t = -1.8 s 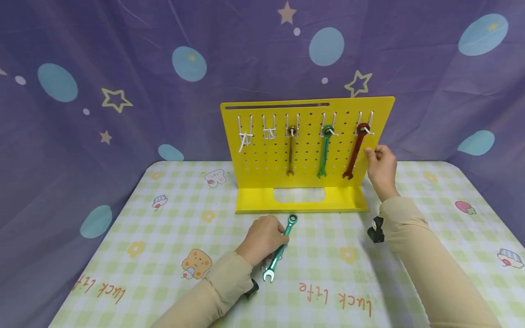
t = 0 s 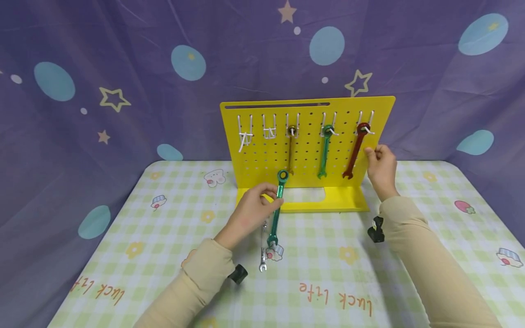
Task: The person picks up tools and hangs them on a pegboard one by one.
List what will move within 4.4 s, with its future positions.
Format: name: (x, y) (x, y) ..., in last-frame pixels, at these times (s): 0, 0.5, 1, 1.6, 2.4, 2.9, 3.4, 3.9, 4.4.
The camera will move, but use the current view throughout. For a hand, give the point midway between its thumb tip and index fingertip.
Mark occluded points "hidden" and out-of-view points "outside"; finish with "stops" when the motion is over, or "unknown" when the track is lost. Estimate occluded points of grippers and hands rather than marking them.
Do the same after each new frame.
teal green combination wrench: (277, 209) (278, 192) (278, 180) (276, 167) (272, 160) (272, 158) (269, 156) stops
left hand: (275, 196) (275, 183) (275, 172) (272, 159) (268, 150) (268, 149) (265, 149) (263, 160) (261, 181)

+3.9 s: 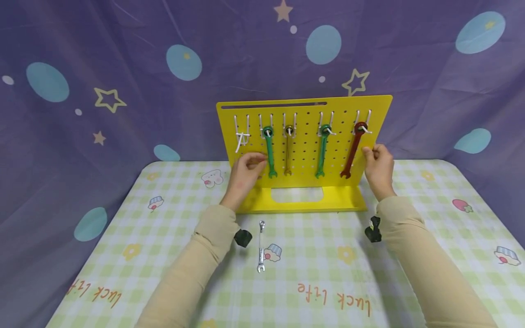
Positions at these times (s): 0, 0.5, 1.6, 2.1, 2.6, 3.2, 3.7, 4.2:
small silver combination wrench: (262, 246) (262, 246) (262, 246) (261, 246) (253, 243) (249, 243) (248, 239) (246, 224)
left hand: (260, 160) (258, 182) (253, 233) (257, 238) (250, 237) (247, 238) (246, 235) (244, 219)

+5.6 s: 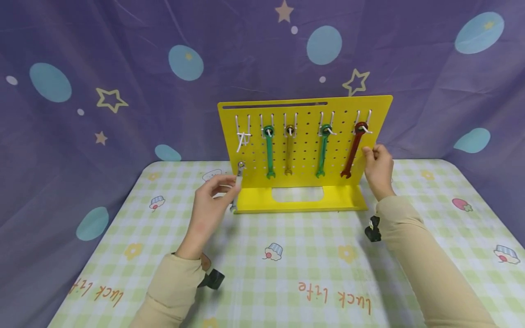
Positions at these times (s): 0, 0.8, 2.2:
small silver combination wrench: (237, 187) (237, 173) (245, 155)
left hand: (233, 182) (232, 169) (239, 149)

